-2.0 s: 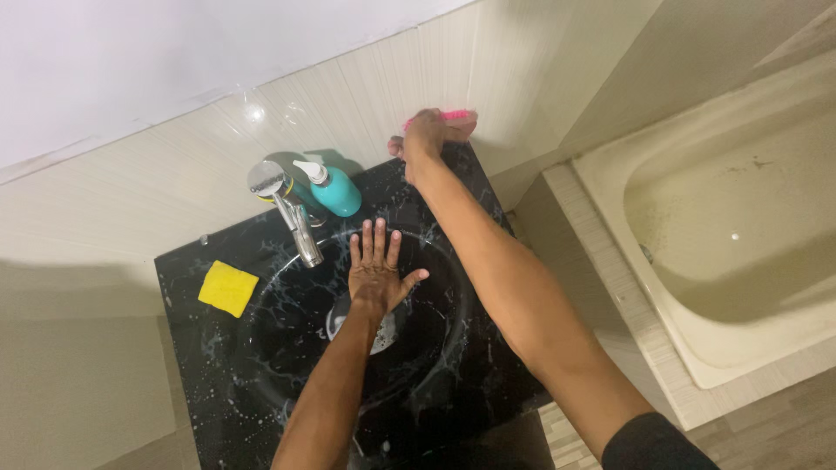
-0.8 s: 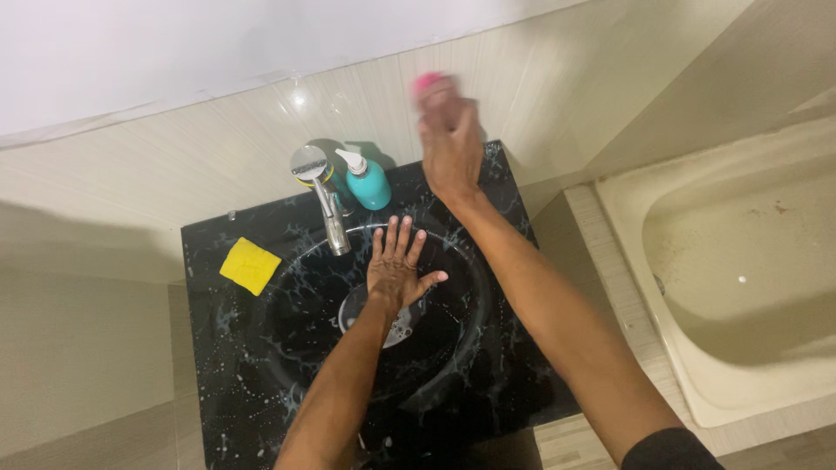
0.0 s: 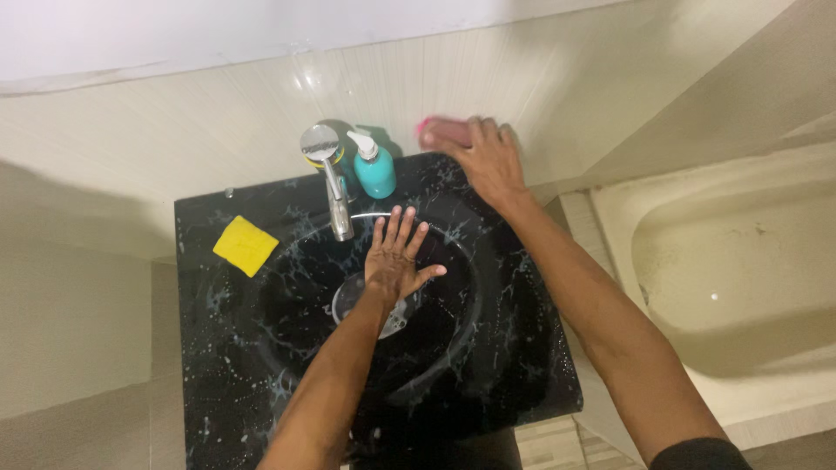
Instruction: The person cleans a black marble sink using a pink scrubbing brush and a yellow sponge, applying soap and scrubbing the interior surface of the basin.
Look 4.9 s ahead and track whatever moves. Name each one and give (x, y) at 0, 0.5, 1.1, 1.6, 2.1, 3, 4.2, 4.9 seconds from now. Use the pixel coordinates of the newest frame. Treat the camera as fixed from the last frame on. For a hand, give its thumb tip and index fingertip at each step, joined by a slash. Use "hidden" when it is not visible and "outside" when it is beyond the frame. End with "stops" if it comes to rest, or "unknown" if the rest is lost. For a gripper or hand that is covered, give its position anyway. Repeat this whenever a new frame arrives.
pink scrubbing brush: (453, 134) (455, 151) (456, 94) (393, 101) (441, 148) (474, 168) (532, 219) (545, 242)
right hand: (467, 147)/(427, 137) (473, 164)/(439, 146) (443, 115)/(443, 85) (416, 108)/(379, 103) (461, 151)/(424, 148) (463, 186)/(469, 157) (522, 230)/(533, 203) (531, 254)/(547, 228)

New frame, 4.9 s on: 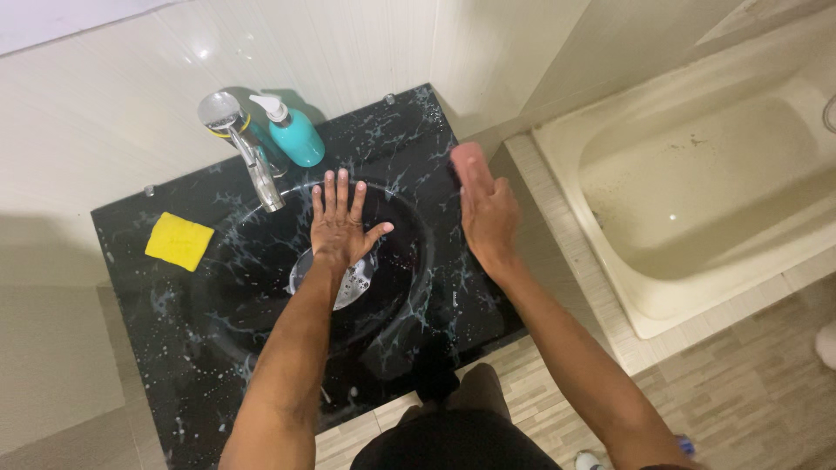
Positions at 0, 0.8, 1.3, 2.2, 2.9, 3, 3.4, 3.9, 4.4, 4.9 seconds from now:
pink scrubbing brush: (473, 172) (458, 239) (416, 165) (470, 227) (432, 188) (435, 190) (456, 205) (507, 269) (464, 216) (488, 264)
left hand: (391, 225)/(361, 179) (462, 247)/(472, 210) (429, 191)/(426, 165) (473, 248)/(471, 225) (445, 199)/(416, 198) (450, 207)/(428, 204) (467, 226)/(454, 206) (500, 270)/(493, 252) (480, 240)/(479, 214) (490, 283)/(490, 261)
right hand: (463, 187)/(472, 158) (457, 266)/(509, 227) (516, 280)/(508, 300) (535, 287)/(511, 312) (530, 326)/(509, 303) (535, 325)/(518, 307) (540, 312)/(545, 300) (546, 292)/(529, 310) (547, 288)/(527, 307) (517, 281)/(513, 297)

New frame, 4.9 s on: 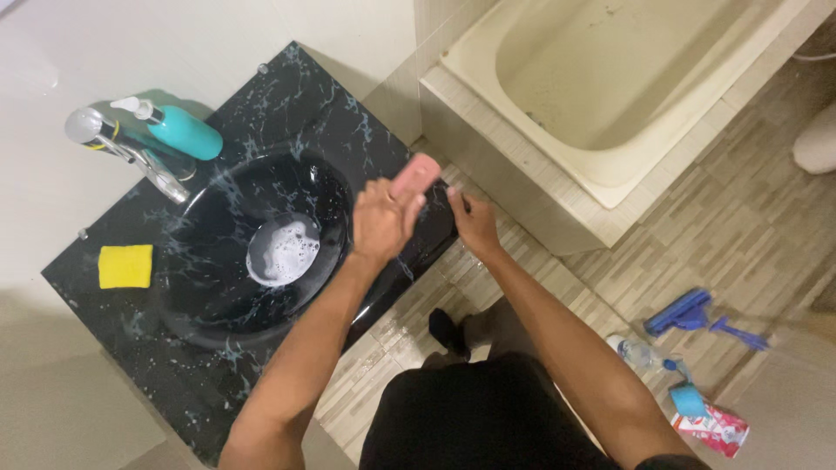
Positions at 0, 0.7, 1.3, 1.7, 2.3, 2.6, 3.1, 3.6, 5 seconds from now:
pink scrubbing brush: (413, 180) (377, 213) (366, 217) (311, 169) (259, 156) (273, 146) (302, 129) (346, 123) (409, 170)
left hand: (421, 197)/(414, 177) (395, 252)/(402, 227) (378, 252)/(386, 223) (330, 194)/(312, 156) (281, 174)/(244, 145) (283, 169)/(241, 138) (291, 152)/(262, 107) (351, 148)/(335, 134) (417, 193)/(415, 180)
right hand: (451, 190)/(458, 208) (448, 193)/(451, 177) (414, 197)/(410, 164) (412, 200)/(409, 164) (417, 204)/(410, 172) (419, 207)/(412, 175) (422, 205)/(414, 173) (425, 203)/(418, 173) (501, 171)/(460, 177)

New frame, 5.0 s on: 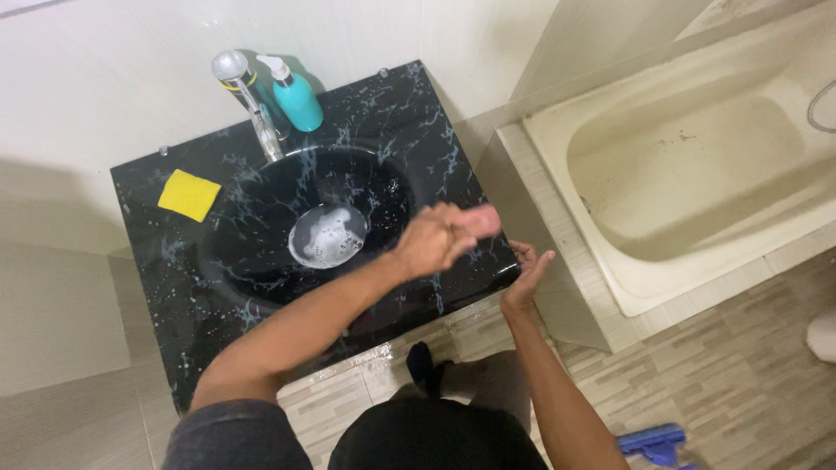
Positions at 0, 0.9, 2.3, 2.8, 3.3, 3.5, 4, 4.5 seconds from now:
pink scrubbing brush: (473, 223) (411, 178) (327, 227) (340, 228) (347, 224) (384, 216) (398, 186) (414, 200)
left hand: (473, 247)/(474, 234) (417, 194)/(416, 166) (342, 240)/(312, 223) (339, 243)/(324, 216) (353, 239)/(331, 208) (393, 220)/(372, 208) (410, 199)/(386, 162) (409, 209)/(400, 172)
right hand: (553, 254)/(511, 244) (511, 244)/(496, 246) (445, 255)/(458, 217) (445, 256)/(457, 217) (444, 254)/(455, 216) (446, 254)/(457, 218) (447, 252)/(457, 217) (464, 246)/(464, 226)

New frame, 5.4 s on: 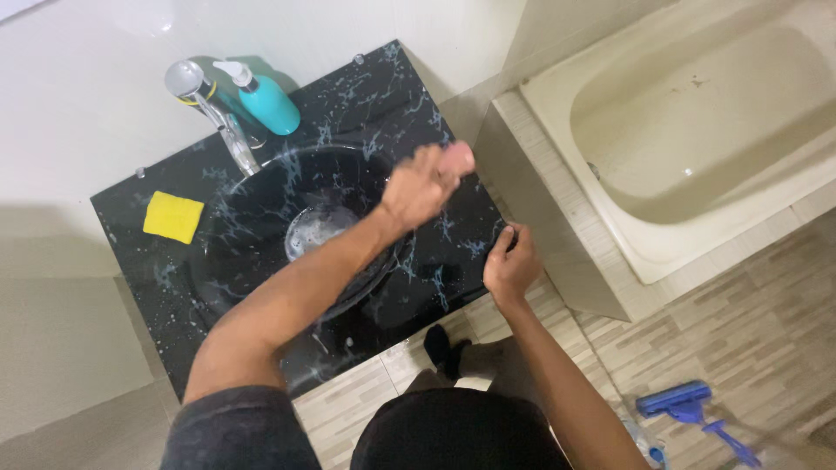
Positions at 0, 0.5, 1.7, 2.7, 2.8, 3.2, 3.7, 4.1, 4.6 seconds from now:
pink scrubbing brush: (451, 163) (446, 134) (478, 204) (527, 268) (528, 263) (527, 246) (519, 238) (498, 213) (493, 210)
left hand: (456, 185)/(448, 177) (451, 147)/(438, 103) (490, 220)/(476, 207) (514, 283)/(539, 257) (511, 289)/(544, 264) (511, 283)/(536, 246) (445, 315)/(421, 262) (303, 323)/(267, 305) (297, 320)/(257, 306)
right hand: (508, 228)/(510, 226) (515, 229)/(510, 237) (567, 244)/(524, 237) (546, 259)/(524, 250) (558, 255)/(531, 247) (561, 260)/(513, 252) (500, 231)/(558, 205) (482, 221)/(505, 196) (472, 217)/(480, 186)

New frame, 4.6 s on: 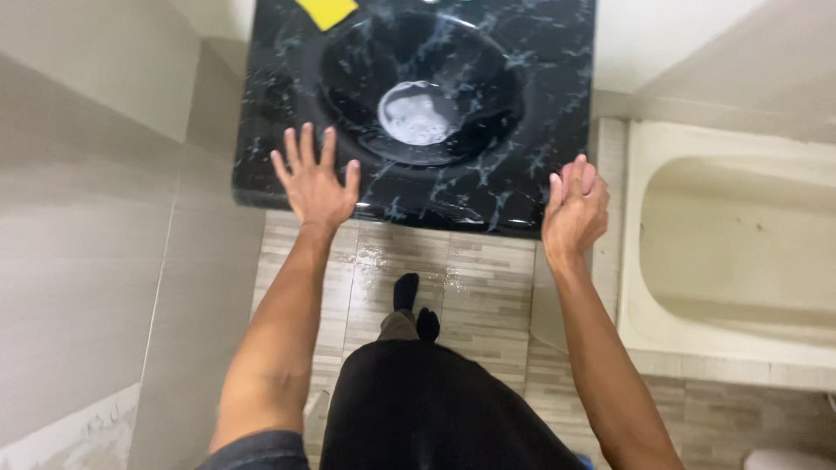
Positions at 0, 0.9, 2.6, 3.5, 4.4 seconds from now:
pink scrubbing brush: (579, 181) (510, 182) (489, 148) (448, 148) (483, 111)
left hand: (354, 164)/(327, 130) (307, 163)/(265, 155) (297, 159)/(261, 147) stops
right hand: (555, 178)/(584, 152) (495, 194)/(505, 177) (517, 171)/(519, 157) (439, 146)/(449, 151) (479, 129)/(472, 125)

